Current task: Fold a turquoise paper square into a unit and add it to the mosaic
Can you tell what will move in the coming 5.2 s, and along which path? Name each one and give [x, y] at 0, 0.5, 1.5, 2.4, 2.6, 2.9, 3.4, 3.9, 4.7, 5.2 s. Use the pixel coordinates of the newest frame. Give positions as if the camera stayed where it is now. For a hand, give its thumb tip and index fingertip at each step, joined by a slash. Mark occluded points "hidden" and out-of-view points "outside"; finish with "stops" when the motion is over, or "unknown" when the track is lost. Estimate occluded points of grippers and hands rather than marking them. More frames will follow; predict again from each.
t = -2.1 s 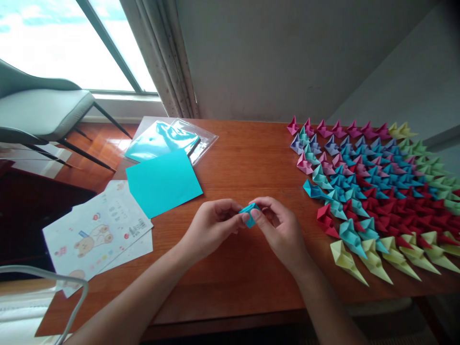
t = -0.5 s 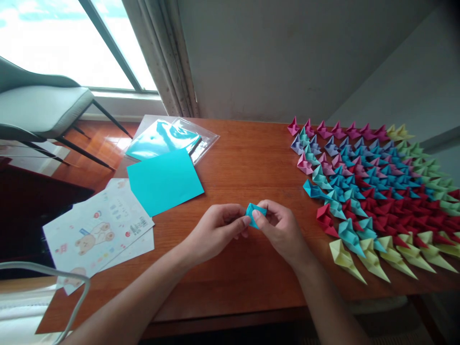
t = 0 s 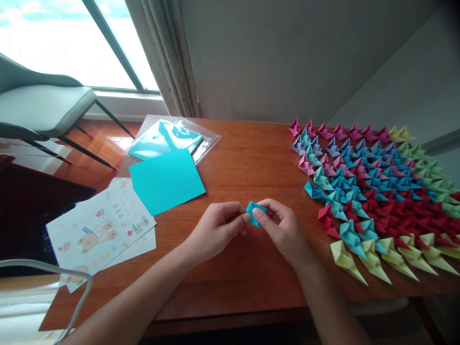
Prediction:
turquoise folded paper boat: [254, 213] [251, 205] [248, 209] [247, 208] [248, 207] [247, 208] [246, 208] [246, 206] stops
left hand: [254, 217]/[248, 229] [250, 210]/[245, 222] [246, 212]/[241, 212] [242, 214]/[244, 214] [242, 213]/[243, 213] [242, 214]/[241, 214] [242, 213]/[240, 216] [243, 207]/[241, 211] [241, 207]/[244, 199] [242, 208]/[246, 204]
right hand: [254, 211]/[253, 218] [249, 214]/[247, 217] [252, 214]/[249, 215] [256, 213]/[250, 212] [255, 212]/[250, 214] [253, 215]/[249, 215] [252, 216]/[248, 216] [251, 210]/[250, 216] [253, 206]/[249, 209] [252, 206]/[251, 208]

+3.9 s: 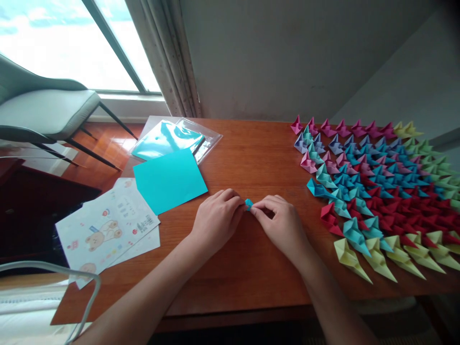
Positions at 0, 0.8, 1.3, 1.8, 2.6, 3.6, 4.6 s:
left hand: [244, 206]/[243, 209] [243, 206]/[246, 197] [244, 206]/[248, 202] [248, 207]/[247, 193] [252, 209]/[249, 205] [250, 205]/[249, 212] [252, 214]/[248, 225]
right hand: [253, 208]/[252, 214] [255, 204]/[251, 207] [254, 204]/[252, 206] [253, 205]/[253, 194] [254, 205]/[252, 196] [253, 206]/[248, 205] [254, 207]/[251, 208]

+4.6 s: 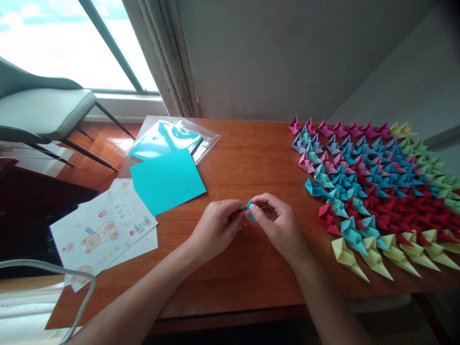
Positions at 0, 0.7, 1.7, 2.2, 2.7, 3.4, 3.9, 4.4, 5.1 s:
turquoise folded paper boat: [250, 209] [255, 215] [251, 202] [247, 202] [246, 198] [247, 203] stops
left hand: [251, 214]/[247, 225] [254, 218]/[249, 228] [252, 211]/[245, 206] [248, 208]/[243, 205] [240, 202]/[243, 199] [239, 202]/[245, 203] [240, 205]/[245, 203] [235, 198]/[240, 201] [235, 201]/[243, 203]
right hand: [252, 207]/[249, 208] [254, 206]/[252, 211] [251, 208]/[252, 203] [253, 205]/[251, 209] [256, 202]/[251, 199] [257, 202]/[250, 202] [253, 205]/[246, 205] [260, 202]/[255, 203] [256, 204]/[250, 205]

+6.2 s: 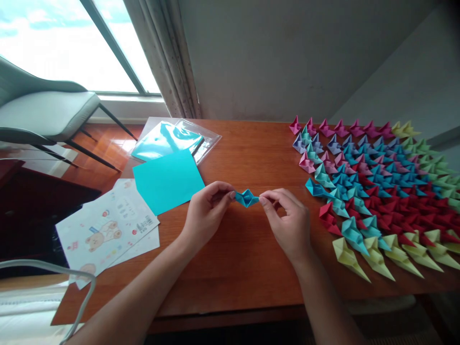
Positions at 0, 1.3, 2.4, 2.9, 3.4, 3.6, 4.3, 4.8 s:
left hand: [238, 195]/[235, 195] [233, 203]/[239, 201] [244, 217]/[251, 217] [244, 217]/[249, 216] [239, 209]/[248, 203] [238, 209]/[247, 202] [237, 203]/[242, 195] [238, 197]/[235, 196]
right hand: [263, 199]/[260, 201] [261, 202]/[256, 203] [260, 202]/[258, 204] [258, 203]/[253, 204] [256, 207]/[250, 207] [256, 206]/[251, 207] [271, 197]/[264, 188] [265, 198]/[264, 198]

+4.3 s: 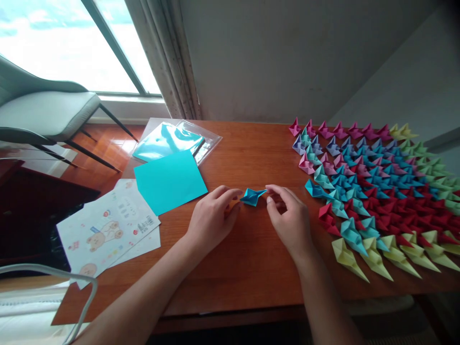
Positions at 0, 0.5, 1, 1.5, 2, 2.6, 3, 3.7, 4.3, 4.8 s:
left hand: [238, 204]/[243, 195] [239, 197]/[236, 197] [237, 189]/[232, 192] [249, 204]/[240, 199] [249, 206]/[243, 197] [238, 194]/[238, 190] [236, 196]/[242, 196] [233, 193]/[236, 190] [238, 196]/[239, 194] [231, 200]/[237, 202]
right hand: [272, 198]/[265, 189] [265, 198]/[265, 199] [274, 191]/[269, 193] [258, 203]/[263, 195] [255, 205]/[255, 201] [266, 196]/[261, 191] [264, 199]/[255, 193] [271, 197]/[262, 189] [267, 197]/[261, 183] [268, 199]/[263, 200]

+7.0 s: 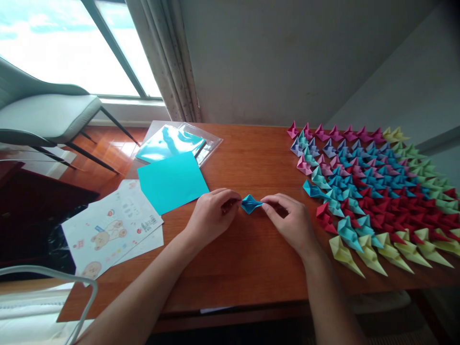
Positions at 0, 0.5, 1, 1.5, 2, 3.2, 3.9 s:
turquoise folded paper boat: [250, 204] [249, 205] [247, 205] [245, 207] [282, 178] [326, 148] [326, 148]
left hand: [237, 203]/[242, 204] [237, 198]/[236, 201] [235, 195]/[233, 199] [234, 195]/[233, 200] [235, 198]/[234, 202] [235, 204]/[235, 207] [236, 203]/[236, 206]
right hand: [266, 205]/[262, 205] [270, 203]/[265, 201] [258, 205]/[254, 204] [251, 206]/[252, 208] [292, 178]/[289, 183] [330, 153]/[329, 155] [330, 152]/[329, 154]

